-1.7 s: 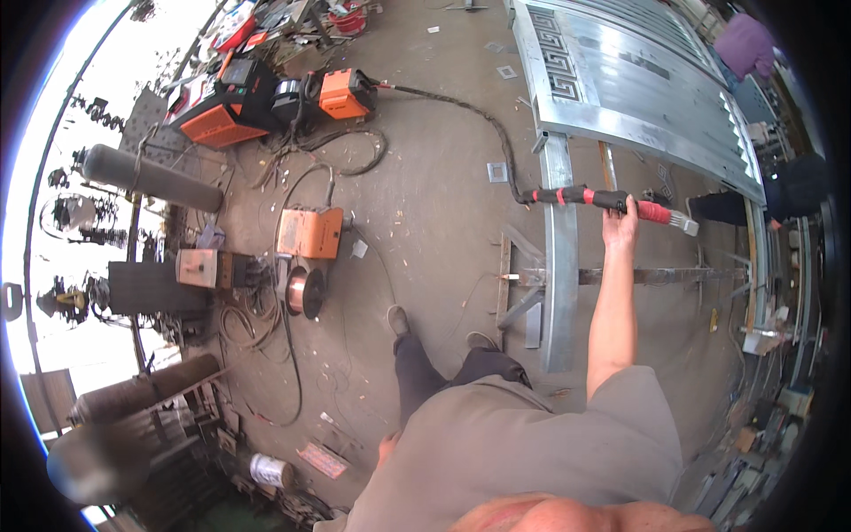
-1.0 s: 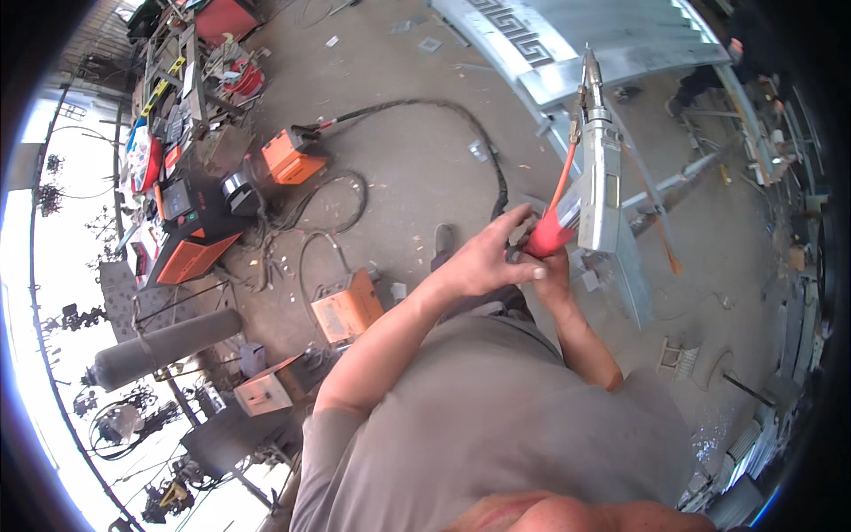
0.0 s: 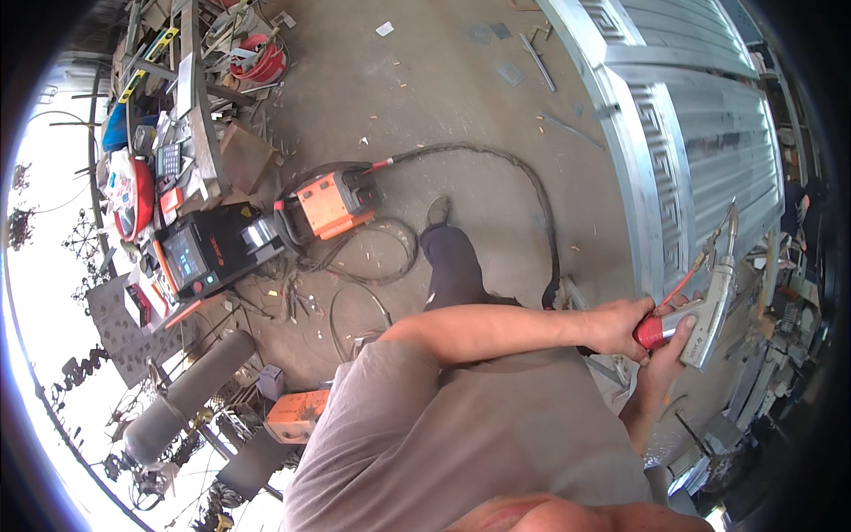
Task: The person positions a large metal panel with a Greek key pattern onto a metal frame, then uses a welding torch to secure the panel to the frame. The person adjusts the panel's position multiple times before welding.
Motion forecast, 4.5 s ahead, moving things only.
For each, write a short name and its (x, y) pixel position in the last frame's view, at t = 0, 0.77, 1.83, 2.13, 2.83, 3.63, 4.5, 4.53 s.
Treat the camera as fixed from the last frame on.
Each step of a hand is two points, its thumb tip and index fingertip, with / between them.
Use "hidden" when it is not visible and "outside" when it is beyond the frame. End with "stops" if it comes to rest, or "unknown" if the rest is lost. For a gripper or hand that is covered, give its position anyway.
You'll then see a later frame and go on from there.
silver welding gun with red handle: (709, 313) (761, 163) hidden hidden (698, 493) (667, 390) (694, 315) (694, 314)
thick black welding cable: (549, 226) (508, 115) (570, 129) (461, 40) (627, 237) (617, 179) (601, 248) (601, 248)
left hand: (642, 360)/(646, 316) (640, 257)/(661, 226) (546, 113)/(559, 102) (469, 15)/(493, 4) (513, 148)/(518, 145) (523, 191)/(528, 198) (530, 150)/(532, 150) (530, 151)/(533, 152)
right hand: (688, 315)/(692, 295) (756, 165)/(739, 139) unknown

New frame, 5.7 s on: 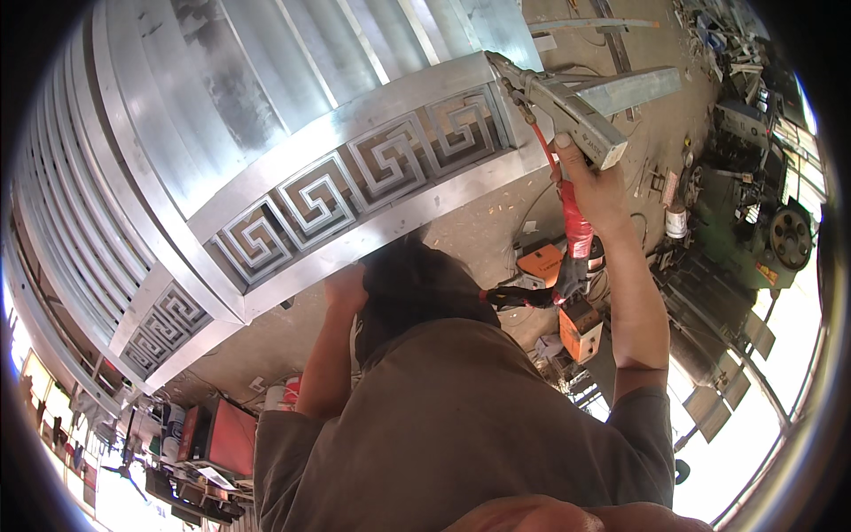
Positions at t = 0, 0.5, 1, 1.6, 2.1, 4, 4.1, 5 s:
silver welding gun with red handle: (569, 117) (567, 116) (570, 118) (574, 122) (577, 128) (613, 182) (613, 182) (623, 230)
thick black welding cable: (465, 295) (473, 296) (475, 297) (478, 301) (480, 303) (492, 311) (491, 311) (378, 334)
left hand: (358, 290)/(361, 276) (360, 290)/(363, 275) (361, 288)/(365, 274) (361, 289)/(366, 276) (363, 288)/(366, 277) (363, 285)/(364, 273) (364, 286)/(366, 274) (415, 305)/(415, 294)
right hand: (556, 140)/(558, 138) (553, 139)/(557, 140) (555, 138)/(557, 143) (559, 145)/(561, 146) (562, 150)/(563, 153) (597, 209)/(589, 196) (597, 214)/(590, 201) (623, 259)/(615, 234)

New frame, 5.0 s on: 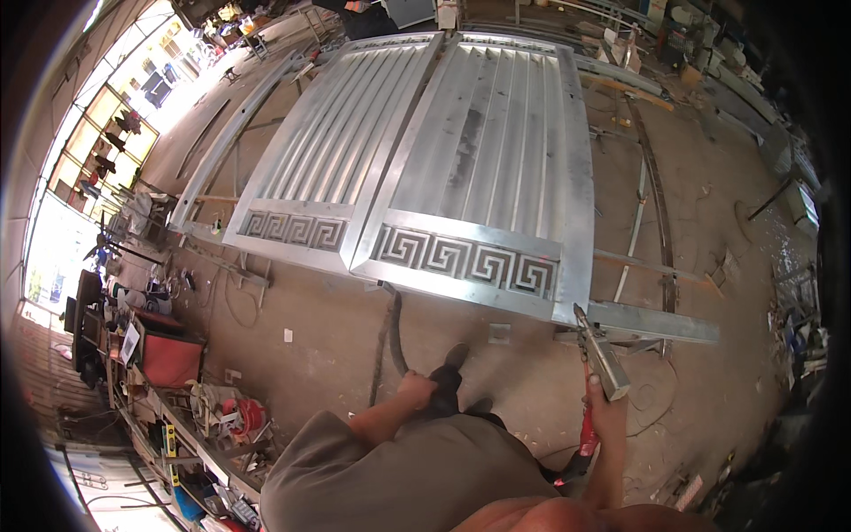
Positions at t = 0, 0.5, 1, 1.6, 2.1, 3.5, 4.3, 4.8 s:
silver welding gun with red handle: (601, 362) (606, 385) (594, 373) (581, 347) (581, 346) (572, 347) (573, 351) (572, 354)
thick black welding cable: (398, 356) (406, 360) (406, 350) (407, 336) (404, 330) stops
left hand: (421, 398)/(427, 394) (425, 400)/(429, 398) (419, 394)/(422, 393) (407, 390)/(413, 387) (402, 389)/(410, 385) stops
right hand: (593, 378)/(597, 375) (594, 398)/(594, 401) (583, 384)/(582, 392) (567, 353)/(570, 359) (565, 350)/(569, 362) (555, 350)/(561, 364) stops

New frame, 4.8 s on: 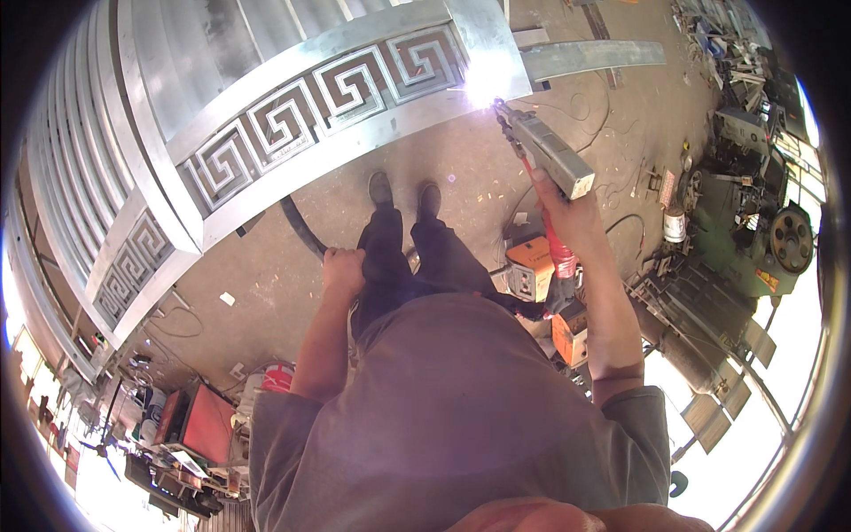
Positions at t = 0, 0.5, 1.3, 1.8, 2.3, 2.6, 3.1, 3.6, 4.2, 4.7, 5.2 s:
silver welding gun with red handle: (552, 154) (553, 159) (555, 167) (576, 195) (559, 199) (533, 186) (513, 178) (511, 156) (508, 152) stops
thick black welding cable: (308, 239) (310, 239) (313, 240) (316, 240) (444, 206) (455, 149) (425, 139) (431, 165) stops
left hand: (355, 273)/(359, 263) (357, 275)/(362, 263) (358, 275)/(364, 263) (358, 273)/(361, 265) (399, 252)/(389, 229) (448, 218)/(440, 196) (480, 161)/(474, 135) (501, 166)/(485, 126) (504, 170)/(487, 126) stops
right hand: (534, 170)/(539, 169) (535, 175)/(540, 174) (538, 186)/(542, 180) (565, 214)/(563, 200) (540, 218)/(539, 202) (517, 199)/(531, 168) (497, 196)/(514, 161) (494, 174)/(505, 144) (487, 161)/(498, 142) (485, 160)/(493, 138) (484, 160)/(497, 133)

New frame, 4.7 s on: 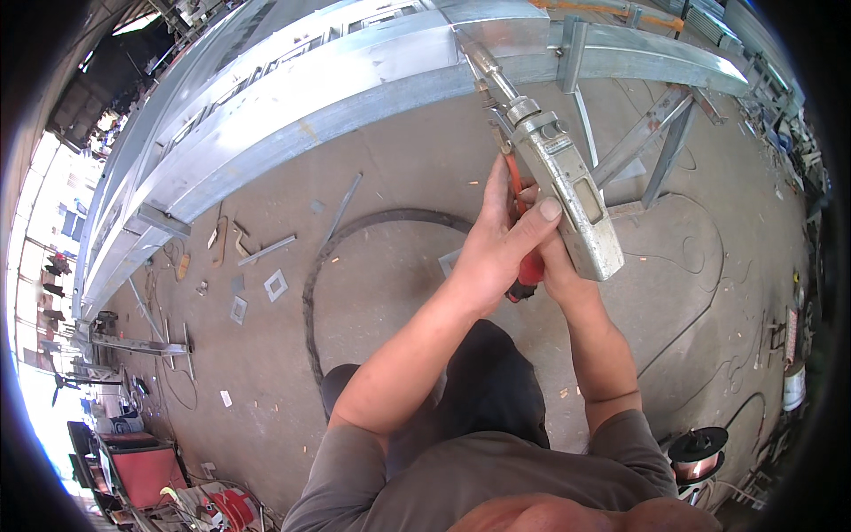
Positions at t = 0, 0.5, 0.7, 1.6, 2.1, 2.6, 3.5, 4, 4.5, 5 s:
silver welding gun with red handle: (562, 189) (560, 184) (560, 179) (566, 185) (565, 186) (565, 189) (561, 196) (560, 201) (558, 205) (566, 272)
thick black welding cable: (392, 215) (393, 216) (393, 217) (389, 219) (391, 218) (391, 219) (392, 222) (393, 221) (396, 221) (408, 223)
left hand: (557, 201)/(516, 147) (556, 195)/(521, 148) (557, 194)/(517, 142) (560, 196)/(515, 147) (558, 194)/(514, 146) (558, 196)/(511, 150) (550, 201)/(514, 163) (549, 207)/(514, 168) (547, 212)/(514, 173) (537, 303)/(524, 237)
right hand: (526, 224)/(541, 180) (525, 223)/(546, 167) (526, 217)/(543, 168) (528, 218)/(538, 179) (526, 218)/(541, 173) (527, 221)/(542, 174) (526, 227)/(542, 183) (525, 234)/(542, 187) (523, 236)/(541, 191) (536, 300)/(556, 241)

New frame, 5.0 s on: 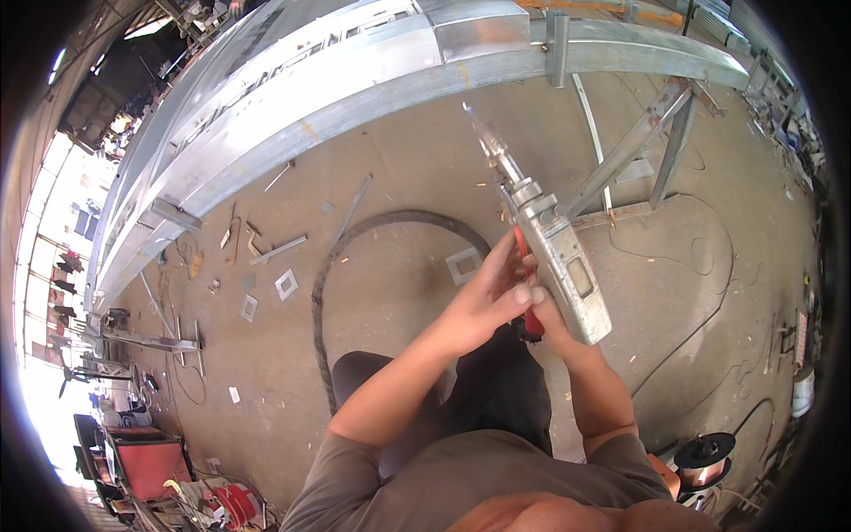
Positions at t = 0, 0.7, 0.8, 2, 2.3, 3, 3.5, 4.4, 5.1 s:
silver welding gun with red handle: (558, 263) (487, 273) (490, 274) hidden hidden (151, 133) (165, 144) (157, 150) (154, 147)
thick black welding cable: (403, 215) (342, 212) (338, 210) (103, 200) hidden (114, 195) (125, 210) (123, 202) (121, 200)
left hand: (526, 292)/(519, 230) (474, 309)/(467, 285) (474, 314)/(468, 289) (289, 363)/(292, 301) (152, 289)/(195, 247) (75, 225)/(98, 229) (85, 236)/(114, 244) (83, 237)/(106, 241) (81, 231)/(103, 233)
right hand: (528, 291)/(549, 233) (464, 317)/(483, 273) (460, 320)/(480, 278) unknown

